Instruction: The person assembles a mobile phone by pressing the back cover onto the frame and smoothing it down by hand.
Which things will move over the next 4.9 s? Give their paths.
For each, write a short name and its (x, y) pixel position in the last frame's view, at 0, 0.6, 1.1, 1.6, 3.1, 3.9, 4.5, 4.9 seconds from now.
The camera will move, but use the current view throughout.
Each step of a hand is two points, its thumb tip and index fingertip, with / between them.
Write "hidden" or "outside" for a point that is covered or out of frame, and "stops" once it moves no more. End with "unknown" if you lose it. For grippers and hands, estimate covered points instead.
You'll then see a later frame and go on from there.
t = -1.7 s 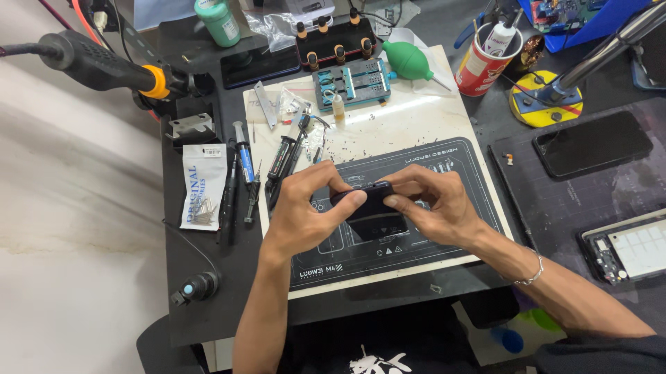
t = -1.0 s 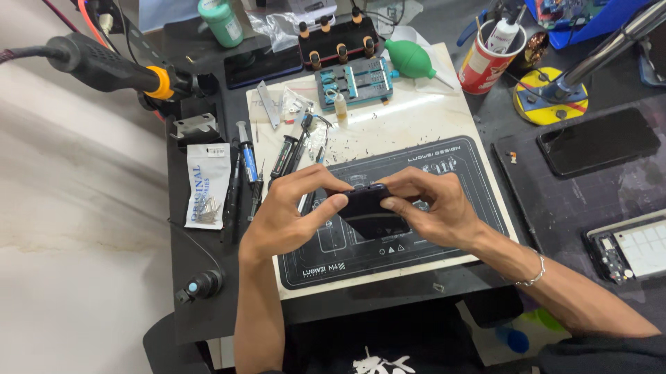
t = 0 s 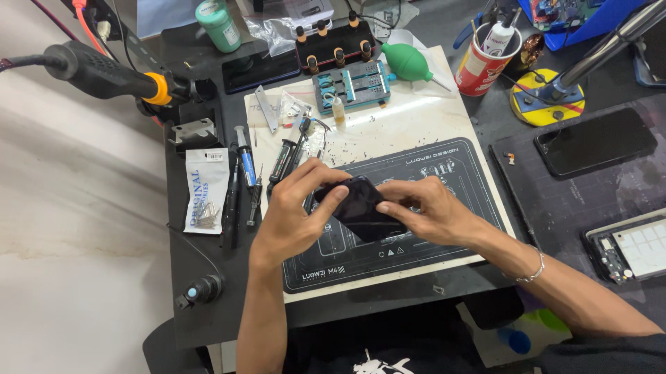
left hand: (346, 190)/(348, 178) (347, 192)/(345, 182) (364, 186)/(335, 189) (362, 180)/(347, 177) (360, 189)/(348, 176) (354, 183)/(345, 178) (331, 165)/(326, 168) (331, 166)/(325, 168)
right hand: (380, 210)/(371, 195) (381, 215)/(369, 196) (377, 214)/(370, 196) (377, 209)/(370, 193) (377, 208)/(370, 194) (387, 185)/(378, 175) (378, 215)/(365, 195) (377, 213)/(371, 201)

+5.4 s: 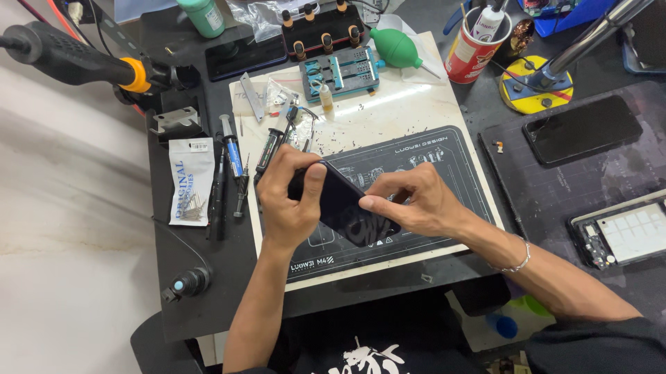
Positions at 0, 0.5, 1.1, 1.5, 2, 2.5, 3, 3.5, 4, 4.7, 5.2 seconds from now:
dark blue smartphone: (343, 206) (349, 202) (346, 198) (349, 192) (351, 188) (360, 187) (359, 186) (361, 188) (360, 180) (362, 185) (363, 190)
left hand: (324, 163)/(317, 163) (333, 168)/(324, 166) (344, 174)/(335, 169) (344, 179)/(336, 166) (347, 176)/(338, 169) (360, 184)/(352, 173) (355, 183)/(343, 175) (357, 186)/(351, 175) (345, 183)/(342, 170) (350, 182)/(349, 174) (345, 179)/(350, 169)
right hand: (366, 203)/(369, 204) (368, 188)/(379, 196) (366, 198)/(357, 182) (371, 193)/(367, 180) (367, 190)/(362, 176) (374, 190)/(370, 170) (377, 184)/(374, 167) (376, 190)/(371, 173) (377, 187)/(369, 166) (376, 188)/(370, 172) (378, 185)/(372, 166)

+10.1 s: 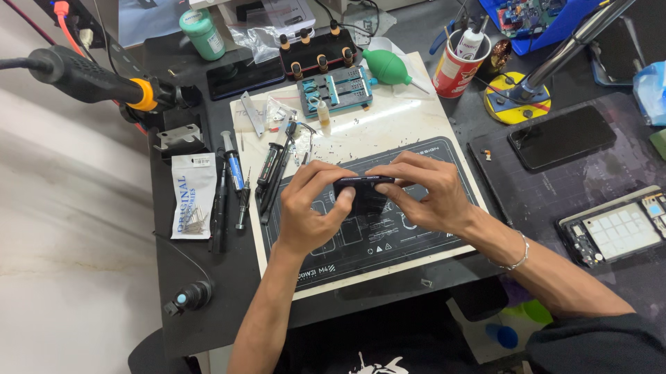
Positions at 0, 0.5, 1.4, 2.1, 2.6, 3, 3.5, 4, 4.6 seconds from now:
left hand: (349, 188)/(352, 177) (348, 189)/(351, 178) (345, 192)/(350, 179) (356, 190)/(357, 182) (349, 193)/(358, 183) stops

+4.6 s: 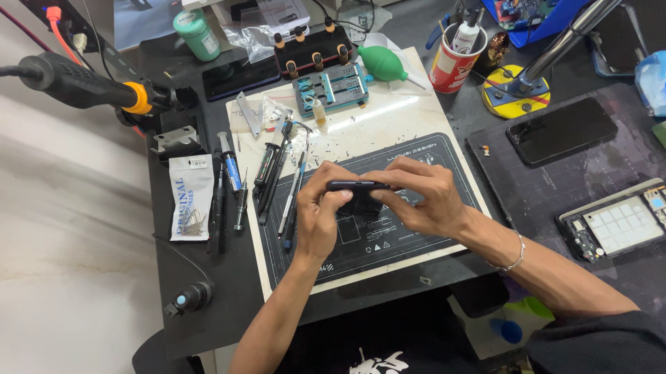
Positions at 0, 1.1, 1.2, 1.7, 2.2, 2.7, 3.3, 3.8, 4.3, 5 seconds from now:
left hand: (346, 194)/(358, 189) (345, 192)/(359, 190) (344, 192)/(358, 191) (344, 193)/(358, 190) (344, 193)/(358, 189) (346, 194)/(358, 189) (344, 193)/(358, 188) (345, 195)/(359, 190) (359, 192)/(355, 186) (331, 187)/(352, 186)

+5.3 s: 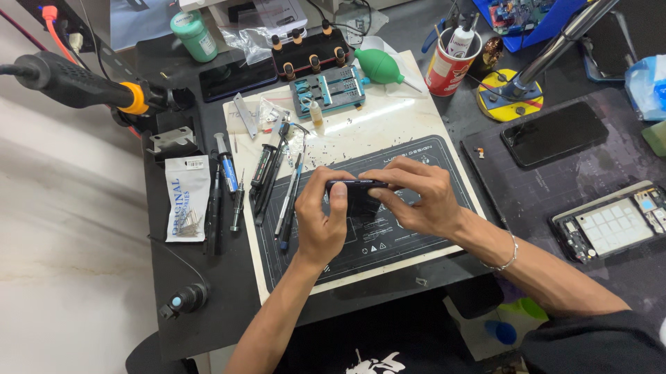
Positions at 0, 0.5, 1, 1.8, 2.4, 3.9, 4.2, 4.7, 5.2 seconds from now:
left hand: (341, 182)/(348, 183) (358, 184)/(350, 182) (351, 182)/(350, 178) (352, 188)/(348, 187) (345, 186)/(347, 185) (352, 191)/(345, 187) (326, 192)/(345, 185) (348, 198)/(346, 187) (346, 191)/(347, 185)

